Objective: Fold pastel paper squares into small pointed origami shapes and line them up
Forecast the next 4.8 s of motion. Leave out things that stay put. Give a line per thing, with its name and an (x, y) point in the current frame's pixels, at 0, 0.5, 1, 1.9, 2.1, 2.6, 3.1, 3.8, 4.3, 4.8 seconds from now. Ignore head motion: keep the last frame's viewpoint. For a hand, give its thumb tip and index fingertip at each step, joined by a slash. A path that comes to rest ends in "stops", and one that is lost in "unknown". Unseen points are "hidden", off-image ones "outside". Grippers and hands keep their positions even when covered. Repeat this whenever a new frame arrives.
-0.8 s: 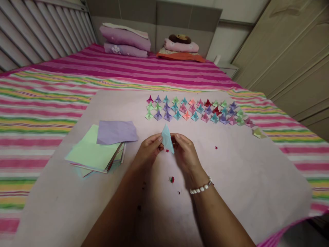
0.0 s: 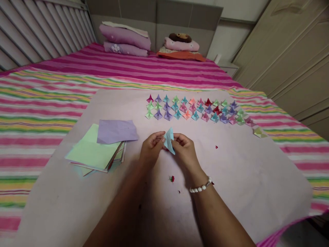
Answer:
light blue folded origami paper: (169, 141) (167, 137) (161, 141) (173, 140) (172, 138) (166, 137) (162, 141) (165, 138) (165, 136) (166, 139)
left hand: (166, 138)/(165, 133) (168, 142)/(166, 134) (163, 143)/(162, 138) (170, 148)/(176, 141) (170, 148)/(175, 140) (168, 139)/(162, 128) (165, 136)/(164, 139) (162, 135)/(158, 133) (165, 138)/(158, 134) (167, 140)/(162, 136)
right hand: (169, 139)/(168, 137) (170, 141)/(166, 141) (169, 144)/(162, 142) (175, 139)/(174, 136) (176, 138)/(175, 136) (167, 140)/(168, 139) (162, 145)/(166, 148) (163, 142)/(166, 150) (166, 141)/(169, 131) (168, 140)/(171, 134)

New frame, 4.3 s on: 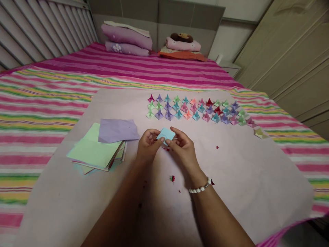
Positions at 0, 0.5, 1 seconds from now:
left hand: (166, 138)/(159, 134) (168, 139)/(163, 136) (168, 140)/(167, 138)
right hand: (167, 140)/(170, 130) (169, 139)/(172, 134) (169, 141)/(171, 138)

